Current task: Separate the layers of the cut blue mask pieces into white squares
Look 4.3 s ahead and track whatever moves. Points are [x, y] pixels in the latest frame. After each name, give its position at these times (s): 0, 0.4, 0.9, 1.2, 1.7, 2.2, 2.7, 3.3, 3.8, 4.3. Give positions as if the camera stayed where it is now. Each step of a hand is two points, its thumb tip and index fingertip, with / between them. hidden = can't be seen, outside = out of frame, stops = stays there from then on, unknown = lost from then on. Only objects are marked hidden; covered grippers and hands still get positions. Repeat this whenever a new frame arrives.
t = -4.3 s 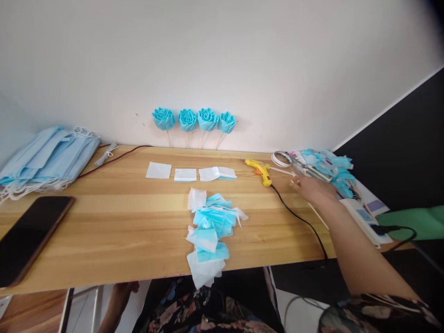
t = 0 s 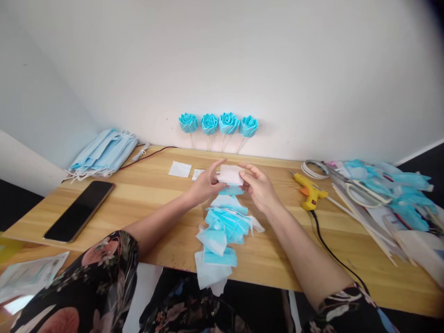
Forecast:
blue and white cut mask piece: [230, 175] [224, 175] [240, 176] [238, 178] [235, 178] [234, 178] [238, 176] [230, 181] [234, 182] [237, 177]
left hand: [229, 187]/[225, 160] [224, 183]/[224, 164] [219, 177]/[223, 169] [222, 175]/[220, 181] [230, 185]/[227, 182] [223, 183]/[221, 188] [224, 186]/[224, 189] [224, 187]/[226, 164] [225, 183]/[225, 175] [214, 170]/[213, 171]
right hand: [239, 171]/[239, 164] [229, 184]/[227, 173] [246, 170]/[245, 176] [242, 172]/[243, 178] [239, 173]/[238, 181] [239, 173]/[240, 181] [243, 171]/[244, 177] [237, 175]/[234, 179] [239, 174]/[235, 178] [242, 171]/[239, 177]

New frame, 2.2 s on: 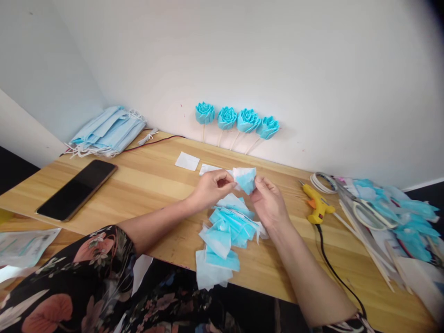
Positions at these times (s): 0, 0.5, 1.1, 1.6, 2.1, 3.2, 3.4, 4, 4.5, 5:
left hand: [234, 183]/[231, 188] [234, 187]/[234, 189] [236, 188]/[241, 164] [237, 184]/[237, 175] [228, 168]/[226, 169] [239, 182]/[226, 184] [236, 182]/[225, 183] [237, 180]/[232, 177] [239, 177]/[223, 180] [235, 173]/[229, 162]
right hand: [256, 176]/[253, 184] [260, 174]/[257, 181] [252, 177]/[247, 182] [254, 176]/[248, 180] [258, 175]/[253, 180] [245, 181]/[242, 181] [245, 181]/[241, 183] [247, 180]/[244, 180] [245, 181]/[243, 185] [243, 182]/[240, 182]

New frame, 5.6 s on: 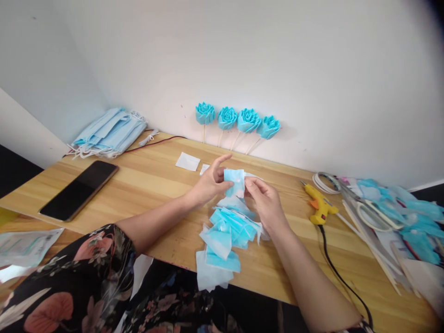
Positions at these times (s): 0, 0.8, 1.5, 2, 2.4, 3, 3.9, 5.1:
blue and white cut mask piece: [234, 181] [238, 185] [246, 182] [247, 182] [247, 183] [248, 184] [247, 184] [238, 193]
left hand: [239, 186]/[232, 155] [236, 181]/[231, 155] [236, 172]/[231, 175] [241, 186]/[239, 183] [241, 188]/[232, 188] [238, 179]/[233, 188] [240, 191]/[235, 189] [236, 172]/[242, 170]
right hand: [245, 180]/[240, 186] [247, 179]/[243, 186] [251, 178]/[249, 182] [251, 178]/[250, 182] [248, 180]/[248, 184] [252, 178]/[251, 182] [246, 182]/[246, 185] [238, 187]/[239, 183]

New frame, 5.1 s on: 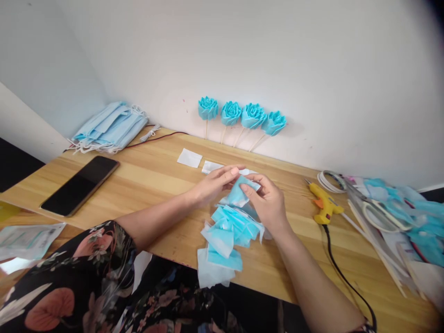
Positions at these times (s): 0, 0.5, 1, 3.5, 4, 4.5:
blue and white cut mask piece: [241, 191] [239, 185] [240, 183] [280, 166] [276, 166] [268, 167]
left hand: [239, 169]/[245, 168] [241, 180]/[240, 157] [238, 175]/[236, 153] unknown
right hand: [241, 185]/[242, 180] [250, 178]/[244, 184] [245, 181]/[241, 187] [279, 168]/[275, 174] [277, 167]/[272, 174] [271, 169]/[267, 177]

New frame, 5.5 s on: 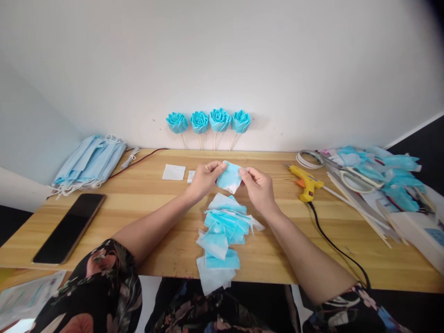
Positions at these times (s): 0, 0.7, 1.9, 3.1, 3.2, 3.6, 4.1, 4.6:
blue and white cut mask piece: [230, 177] [230, 176] [227, 178] [226, 176] [226, 176] [224, 175] [222, 174] [249, 169]
left hand: [231, 162]/[223, 176] [228, 164]/[223, 175] [224, 165]/[226, 173] [222, 163]/[222, 171] [222, 163]/[222, 171] [220, 162]/[221, 170] [223, 160]/[221, 170] [216, 159]/[221, 167]
right hand: [241, 168]/[242, 184] [246, 166]/[240, 182] [238, 171]/[234, 183] [228, 180]/[234, 195] [227, 181]/[235, 195] [227, 182]/[232, 197] [238, 174]/[238, 153] [256, 166]/[257, 168]

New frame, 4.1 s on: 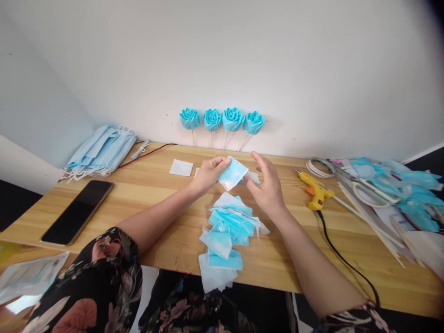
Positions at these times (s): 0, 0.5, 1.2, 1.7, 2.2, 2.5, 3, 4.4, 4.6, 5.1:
blue and white cut mask piece: [232, 173] [259, 171] [267, 179] [269, 181] stops
blue and white cut mask piece: [227, 201] [227, 201] [227, 201] [227, 201] [228, 188] [234, 186] [245, 171] [234, 178] [233, 177] [227, 176]
left hand: [234, 159]/[230, 169] [227, 157]/[230, 166] [232, 163]/[231, 175] [230, 156]/[228, 169] [233, 193]/[234, 173] [232, 192]/[227, 192] [230, 188]/[227, 205] [226, 183]/[225, 187] [223, 179]/[223, 184] [224, 180]/[226, 166]
right hand: [248, 175]/[250, 153] [266, 169]/[267, 170] [273, 176]/[270, 164] [246, 180]/[246, 187] [226, 187]/[227, 192] [235, 174]/[235, 178] [249, 171]/[247, 168] [237, 182]/[240, 162] [238, 180]/[241, 163] [228, 190]/[223, 184]

